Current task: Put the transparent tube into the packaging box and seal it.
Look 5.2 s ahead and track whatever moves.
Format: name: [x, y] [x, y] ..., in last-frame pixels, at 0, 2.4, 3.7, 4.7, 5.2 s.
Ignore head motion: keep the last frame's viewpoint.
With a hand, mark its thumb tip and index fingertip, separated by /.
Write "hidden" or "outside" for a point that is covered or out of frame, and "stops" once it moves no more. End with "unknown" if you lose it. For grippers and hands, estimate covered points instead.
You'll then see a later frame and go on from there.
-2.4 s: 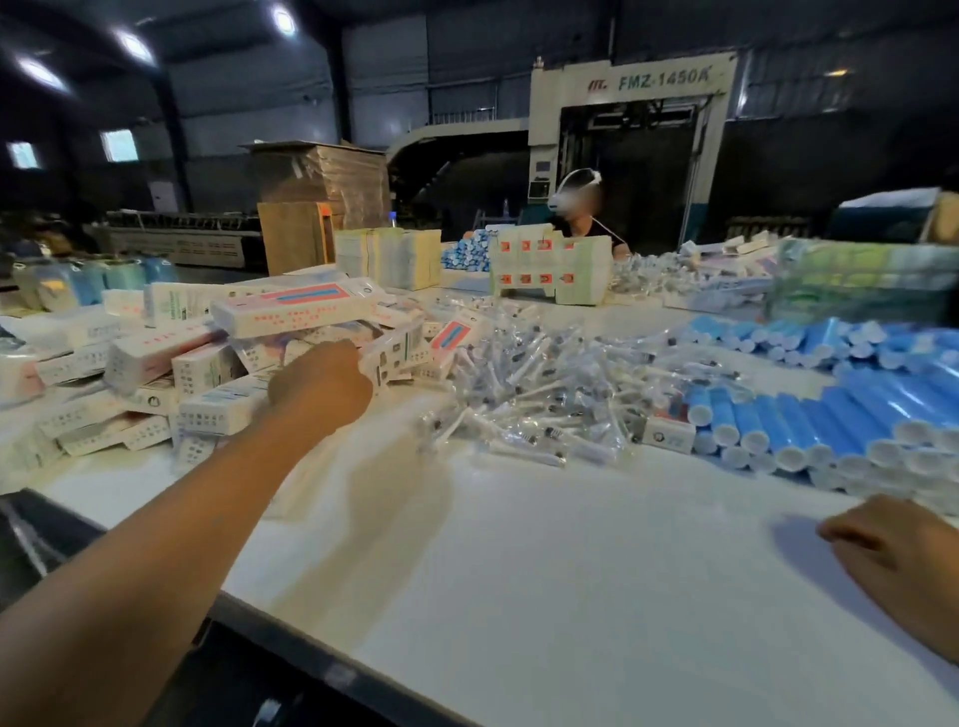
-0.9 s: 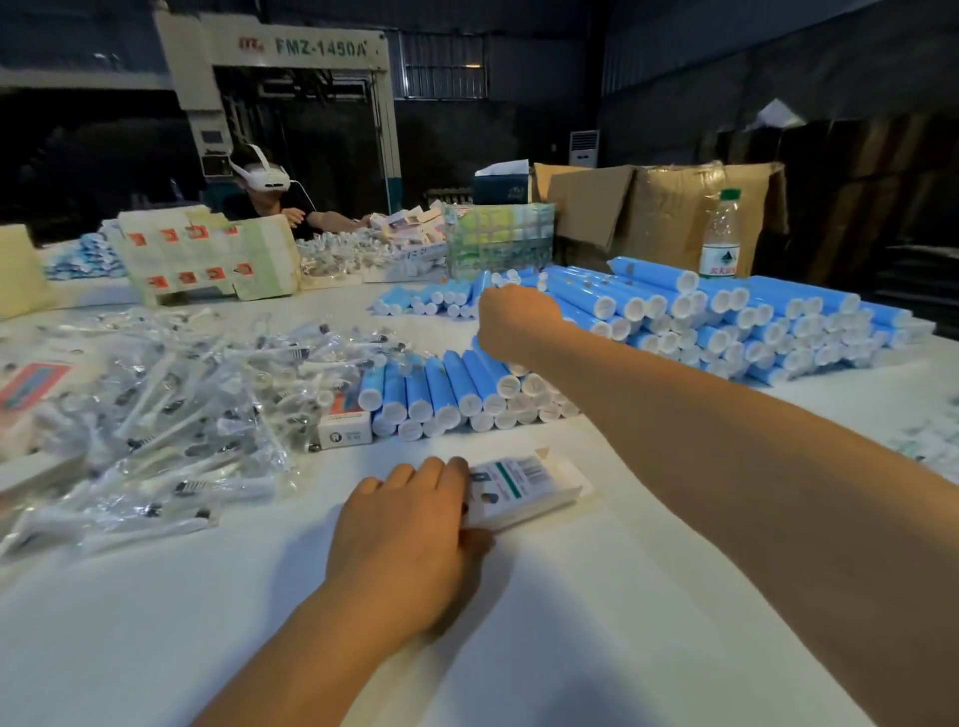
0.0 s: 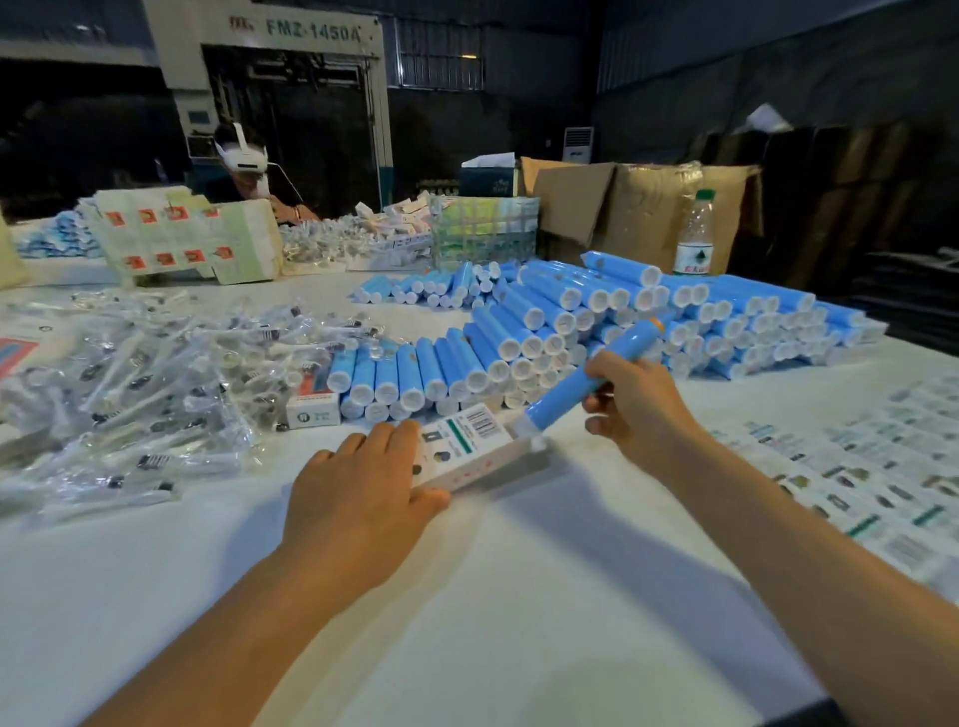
white packaging box: [442, 456] [458, 452] [438, 419] [442, 439] [453, 439]
left hand: [453, 464]/[419, 402] [432, 476]/[404, 427] [440, 448]/[391, 383] [463, 461]/[419, 388] [466, 465]/[427, 389]
right hand: [582, 373]/[586, 371] [447, 275]/[439, 249] [516, 392]/[501, 396] [502, 402]/[495, 443] [511, 419]/[506, 419]

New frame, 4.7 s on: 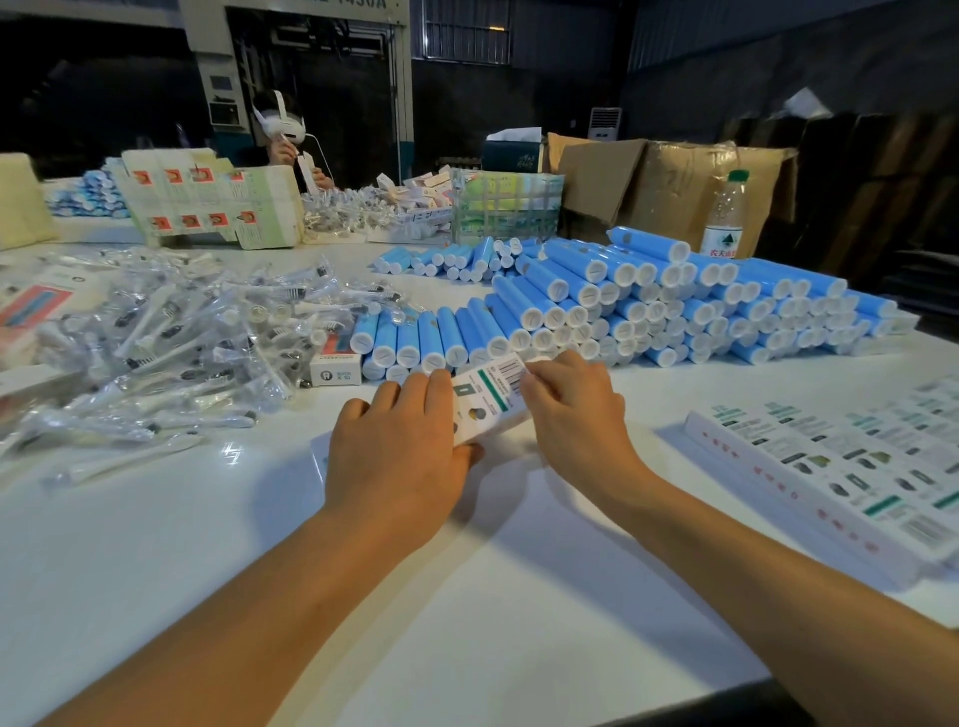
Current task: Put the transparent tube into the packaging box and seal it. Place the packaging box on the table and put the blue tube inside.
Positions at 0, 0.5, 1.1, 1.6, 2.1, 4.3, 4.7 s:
white packaging box: [457, 408] [467, 410] [470, 407] [468, 406] [459, 407] [845, 487] [845, 487]
left hand: [483, 420]/[443, 347] [486, 424]/[451, 348] [485, 431]/[446, 346] [472, 437]/[439, 357] [478, 427]/[443, 345] unknown
right hand: [523, 365]/[515, 405] [531, 383]/[526, 384] [535, 380]/[519, 377] [536, 381]/[504, 378] [526, 394]/[529, 400] unknown

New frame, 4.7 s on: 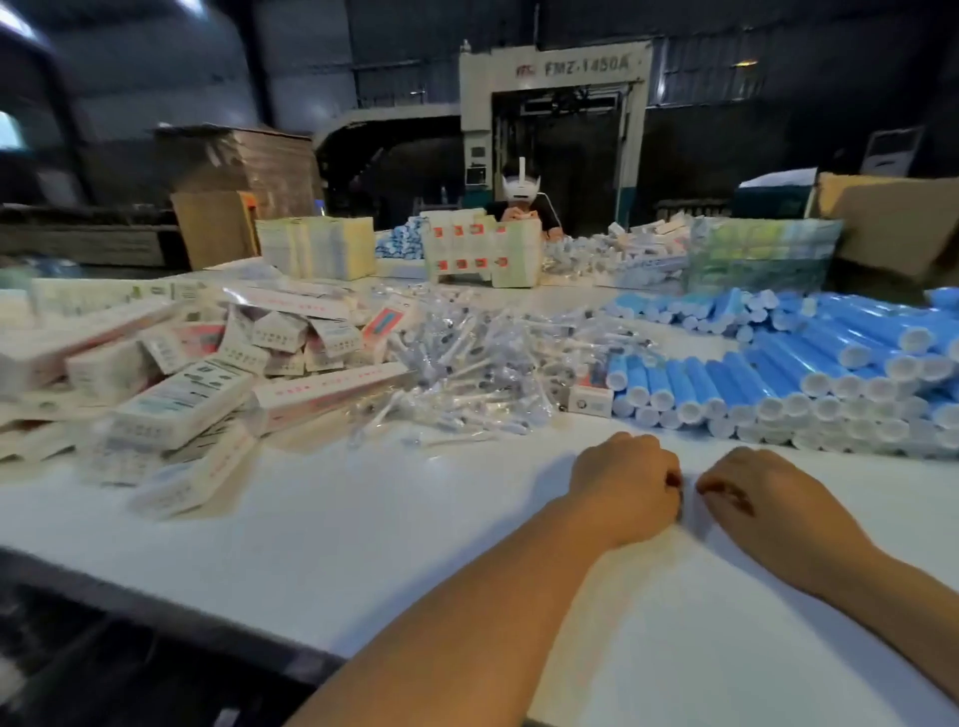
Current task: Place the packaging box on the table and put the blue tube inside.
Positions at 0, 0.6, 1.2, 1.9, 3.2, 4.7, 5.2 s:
white packaging box: [330, 393] [315, 383] [551, 381] [724, 463] [711, 467] hidden hidden
left hand: [669, 480]/[672, 485] [322, 400]/[319, 367] [512, 399]/[516, 366] [740, 487]/[702, 412] [731, 480]/[689, 407] unknown
right hand: [714, 500]/[724, 524] [696, 487]/[697, 477] [746, 416]/[726, 441] [799, 457]/[782, 441] [919, 401]/outside [504, 391]/[495, 396] [500, 410]/[509, 402]

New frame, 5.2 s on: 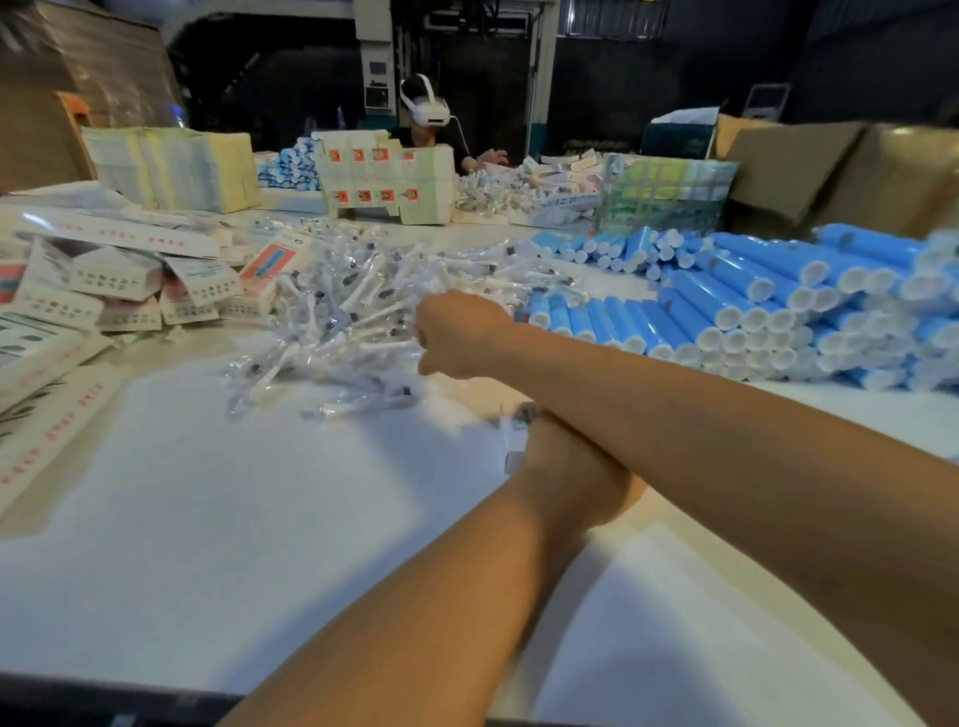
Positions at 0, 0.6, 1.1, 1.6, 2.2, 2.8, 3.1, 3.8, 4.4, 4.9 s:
white packaging box: hidden [630, 431] [666, 424] [654, 408] [639, 398] [642, 419] [646, 421] [635, 438] [653, 426] [647, 421]
wrapped transparent tube: [423, 330] [704, 264] [767, 401] hidden hidden hidden hidden hidden hidden hidden
right hand: [427, 360]/[437, 350] [707, 292]/[694, 269] [747, 407]/[752, 399] [768, 378]/[768, 375] [760, 390]/[744, 373] [729, 404]/[717, 375] [730, 396]/[713, 403] [718, 404]/[705, 416] [747, 409]/[723, 390] [730, 410]/[720, 356]

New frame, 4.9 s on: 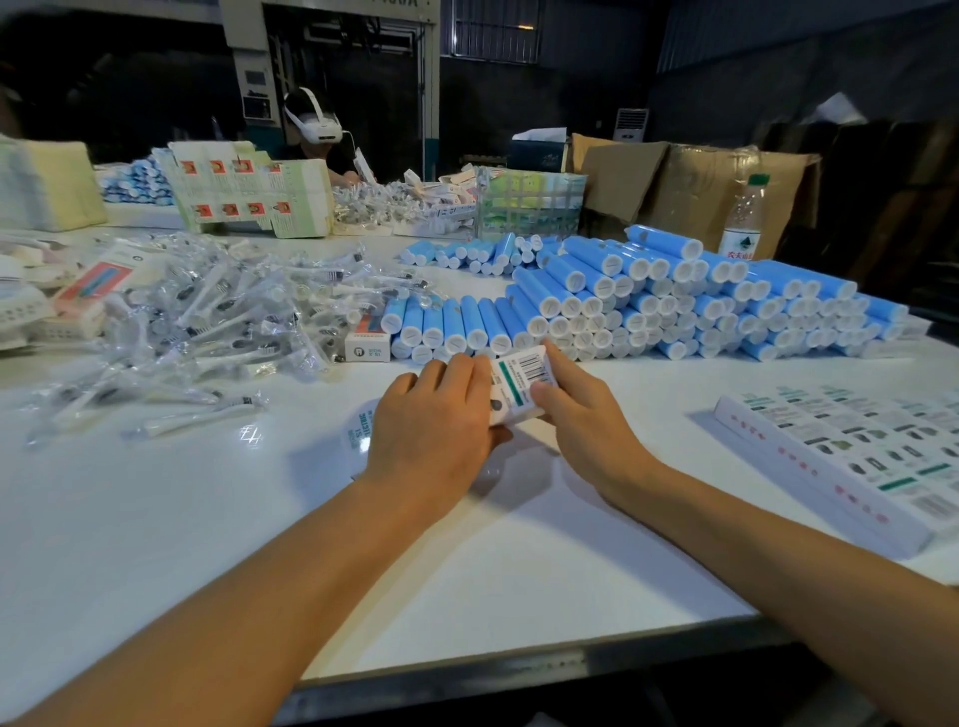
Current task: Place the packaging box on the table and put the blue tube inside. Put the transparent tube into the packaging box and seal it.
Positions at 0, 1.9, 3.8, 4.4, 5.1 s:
white packaging box: [468, 402] [791, 477] hidden hidden hidden
white packaging box: hidden hidden hidden [464, 379] [459, 409]
left hand: [494, 441]/[460, 365] [449, 456]/[452, 431] unknown
right hand: [531, 383]/[526, 338] [851, 478]/[857, 452] unknown

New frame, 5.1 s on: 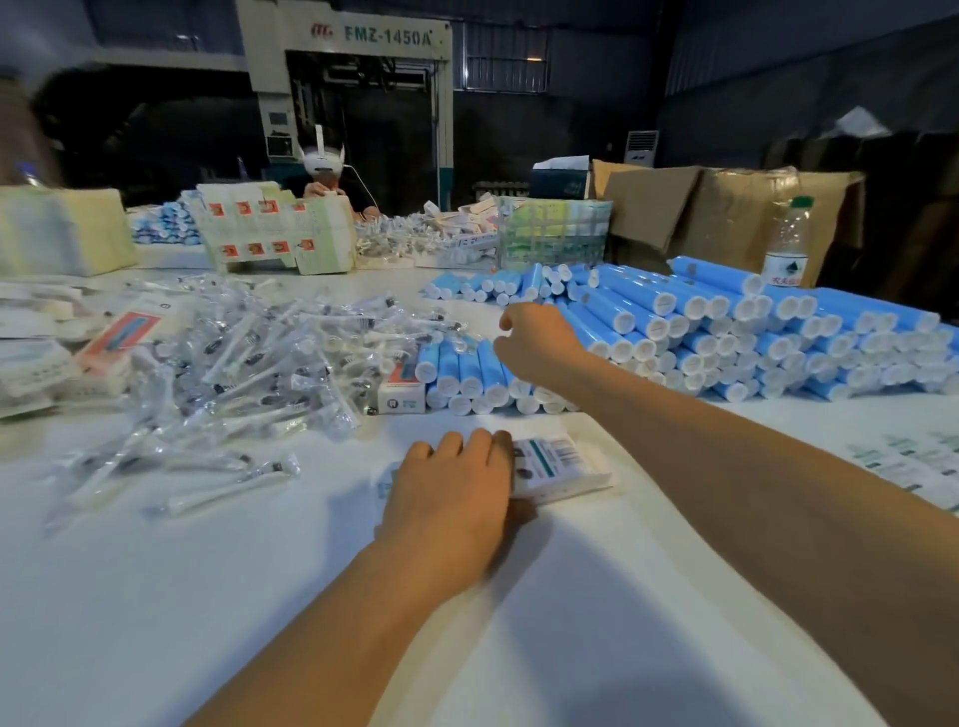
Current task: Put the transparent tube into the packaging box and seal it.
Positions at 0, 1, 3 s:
right hand: [513, 342]/[512, 340] [493, 346]/[501, 318] [196, 492]/[212, 492]

